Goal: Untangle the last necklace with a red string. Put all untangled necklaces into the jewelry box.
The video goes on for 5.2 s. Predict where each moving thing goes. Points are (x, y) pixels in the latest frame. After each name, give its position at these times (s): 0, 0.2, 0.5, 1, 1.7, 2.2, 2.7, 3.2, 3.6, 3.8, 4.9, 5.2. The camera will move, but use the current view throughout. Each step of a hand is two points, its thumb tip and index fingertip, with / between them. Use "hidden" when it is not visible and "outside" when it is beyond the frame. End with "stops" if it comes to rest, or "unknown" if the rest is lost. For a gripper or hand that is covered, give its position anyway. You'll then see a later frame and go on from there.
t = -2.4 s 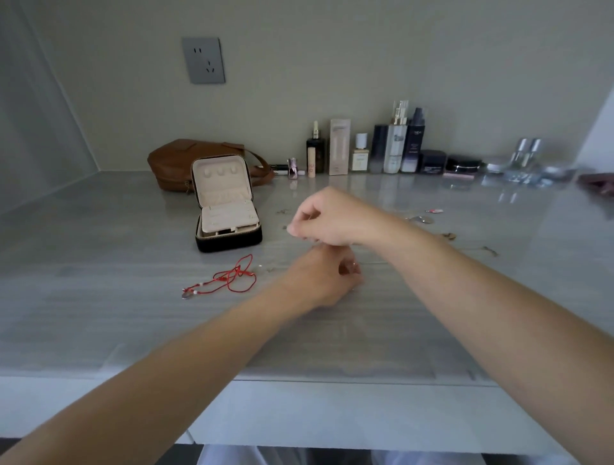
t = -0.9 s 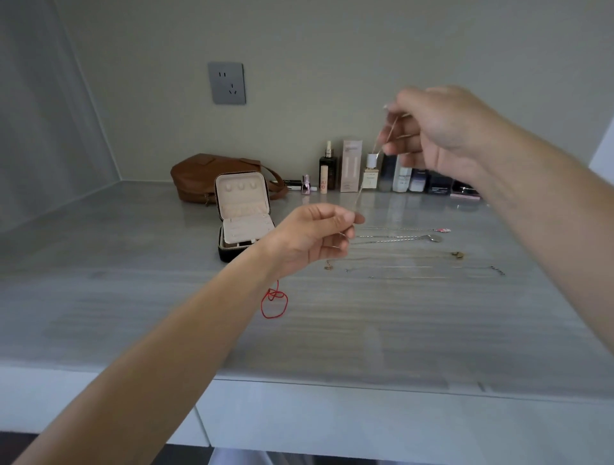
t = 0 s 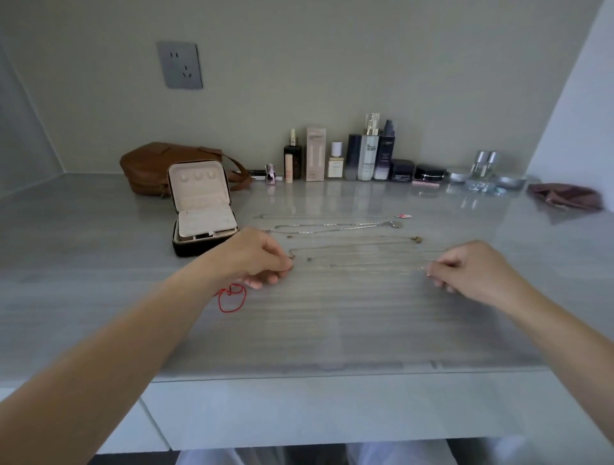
red string necklace: (231, 296) (231, 296) (231, 296) (231, 296) (206, 293) (216, 227) (280, 227) (277, 239) (272, 229) (242, 226) (257, 260) (258, 257)
thin gold chain necklace: (360, 269) (361, 278) (363, 280) (325, 282) stops
left hand: (293, 265)/(290, 269) (292, 269)/(290, 272) (289, 288)/(288, 283) (220, 278)/(221, 270) (191, 279)/(186, 278) (171, 202)/(178, 206) (212, 229)/(223, 239) (201, 174)/(207, 190) (226, 131)/(235, 153) (163, 144)/(169, 163) (249, 196)/(248, 202) (259, 197)/(253, 199)
right hand: (425, 266)/(434, 285) (428, 273)/(439, 286) (427, 278)/(447, 290) (346, 270)/(366, 274) (181, 279)/(187, 267) (263, 242)/(270, 243) (347, 208)/(342, 204) (338, 220)/(341, 225) (263, 214)/(267, 213) (301, 200)/(296, 208) (272, 196)/(271, 197) (273, 174)/(273, 176)

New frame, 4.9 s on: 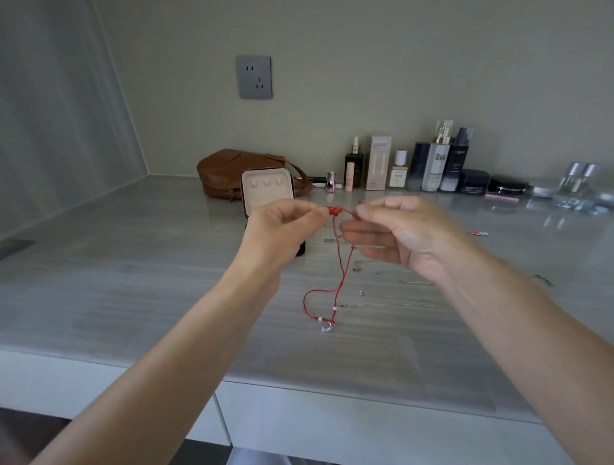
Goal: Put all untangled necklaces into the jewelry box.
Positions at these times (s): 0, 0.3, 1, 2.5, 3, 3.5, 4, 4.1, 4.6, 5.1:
red string necklace: (339, 273) (342, 271) (331, 267) (322, 259) (318, 264) (313, 261) (317, 262) (317, 265) (314, 250) (327, 255)
left hand: (328, 207)/(329, 213) (337, 209)/(334, 211) (352, 210)/(352, 210) (333, 210)/(342, 210) (327, 221)/(335, 222) (327, 220)/(335, 219) (328, 214)/(338, 213) (323, 213)/(329, 211) (308, 210)/(302, 213) (340, 183)/(361, 209)
right hand: (350, 208)/(350, 209) (355, 185)/(357, 188) (356, 216)/(358, 219) (339, 206)/(337, 211) (336, 218)/(335, 223) (338, 217)/(335, 224) (341, 213)/(339, 221) (348, 214)/(344, 221) (359, 213)/(359, 208) (345, 138)/(342, 156)

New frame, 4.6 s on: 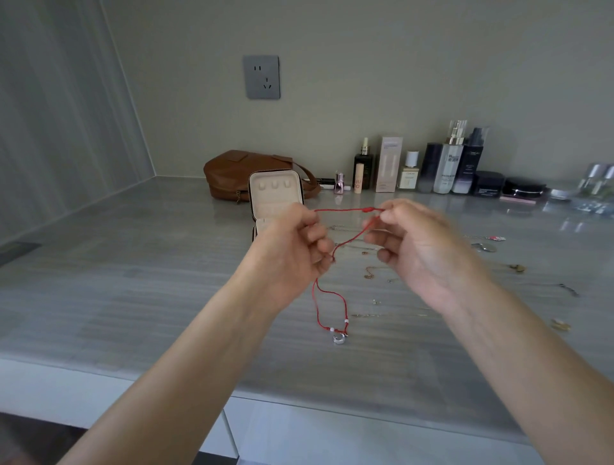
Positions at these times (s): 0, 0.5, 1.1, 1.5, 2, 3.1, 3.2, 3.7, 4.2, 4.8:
red string necklace: (328, 259) (343, 265) (380, 225) (327, 207) (298, 186) hidden hidden (260, 192) (272, 196) (272, 196)
thin gold chain necklace: (427, 316) (427, 316) (427, 316) (427, 316) (427, 316) (427, 316) (427, 316) (427, 316) (427, 316) (467, 303)
black jewelry box with cream lining: (274, 209) (274, 209) (274, 209) (274, 209) (274, 209) (283, 224) (284, 224) (283, 225) (283, 219) (283, 219)
left hand: (320, 215)/(314, 219) (356, 187)/(377, 215) (331, 179)/(330, 201) (289, 148)/(303, 182) (273, 185)/(274, 200) (251, 183)/(251, 198) (252, 185)/(249, 201) (263, 196)/(246, 208) (373, 244)/(372, 241) (428, 294)/(423, 293)
right hand: (374, 218)/(375, 214) (361, 140)/(358, 159) (439, 198)/(440, 209) (309, 163)/(314, 166) (319, 176)/(321, 176) (259, 193)/(275, 187) (252, 180)/(268, 181) (263, 193)/(284, 206) (422, 280)/(428, 268) (462, 300)/(464, 300)

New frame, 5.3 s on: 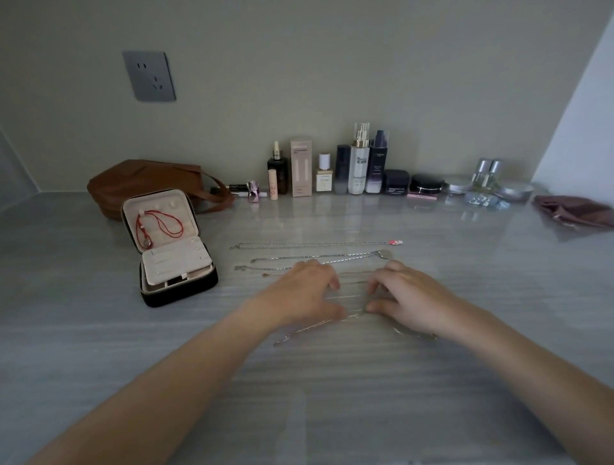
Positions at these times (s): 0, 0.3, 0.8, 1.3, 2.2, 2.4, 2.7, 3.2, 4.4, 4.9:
thin gold chain necklace: (355, 315) (358, 309) (351, 291) (302, 275) (171, 249) (168, 246) (149, 211) (136, 208) (155, 225) (149, 247)
black jewelry box with cream lining: (171, 248) (171, 248) (171, 248) (171, 248) (171, 248) (171, 248) (177, 252) (180, 252) (176, 254) (169, 278)
left hand: (349, 310)/(340, 282) (368, 318)/(357, 300) (354, 277)/(352, 282) (310, 229)/(338, 235) (189, 224)/(185, 237) (169, 228)/(167, 244) (145, 213)/(145, 225) (130, 210)/(125, 224) (154, 228)/(149, 230) (147, 257)/(141, 254)
right hand: (360, 304)/(364, 289) (360, 298)/(360, 300) (350, 291)/(350, 280) (298, 234)/(301, 242) (170, 233)/(171, 218) (172, 234)/(174, 234) (149, 205)/(152, 210) (127, 198)/(141, 198) (174, 207)/(186, 212) (191, 239)/(210, 249)

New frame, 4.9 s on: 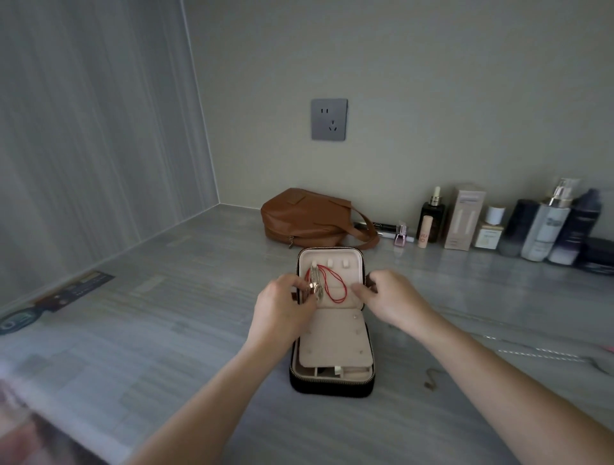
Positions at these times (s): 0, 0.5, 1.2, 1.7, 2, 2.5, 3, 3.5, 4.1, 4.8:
bunch of silver and gold pendant necklaces: (528, 355) (528, 355) (570, 371) (516, 351) (519, 351) (529, 343) (473, 329) (396, 278) (336, 282) (326, 263)
left hand: (315, 293)/(311, 290) (388, 315)/(388, 295) (543, 368)/(536, 372) (483, 332)/(469, 321) (511, 349)/(495, 323) (522, 323)/(514, 327) (471, 242)/(480, 275) (382, 278)/(380, 296) (335, 274)/(324, 282) (325, 261)/(315, 276)
right hand: (351, 282)/(370, 298) (518, 361)/(528, 361) (551, 367)/(564, 381) (515, 347)/(511, 331) (511, 345)/(511, 347) (506, 353)/(516, 348) (454, 277)/(466, 280) (412, 258)/(420, 263) (335, 280)/(339, 288) (331, 253)/(345, 273)

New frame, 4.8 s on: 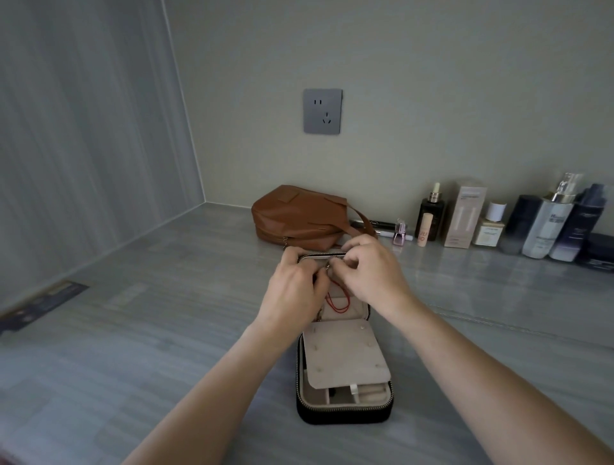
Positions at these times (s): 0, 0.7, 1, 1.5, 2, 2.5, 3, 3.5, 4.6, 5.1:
bunch of silver and gold pendant necklaces: (328, 268) (336, 283) (339, 276) (335, 268) (333, 271) (333, 276) (336, 284) (346, 309) stops
thin necklace with pink pendant: (508, 327) (508, 327) (508, 327) (508, 327) (508, 327) (508, 327) (508, 327) (508, 327) (550, 328) (444, 278)
black jewelry box with cream lining: (342, 336) (351, 347) stops
left hand: (326, 266)/(314, 282) (324, 273)/(318, 296) (325, 273)/(320, 292) (326, 266)/(318, 291) (327, 268)/(318, 289) (321, 270)/(314, 294) (335, 283)/(315, 295) (330, 299)/(317, 300) (469, 270)/(475, 273) (389, 271)/(398, 294)
right hand: (332, 256)/(347, 277) (339, 272)/(361, 288) (345, 266)/(363, 289) (341, 259)/(352, 274) (337, 260)/(354, 290) (338, 262)/(360, 293) (336, 289)/(363, 310) (493, 316)/(494, 311) (462, 286)/(476, 311) (437, 246)/(429, 258)

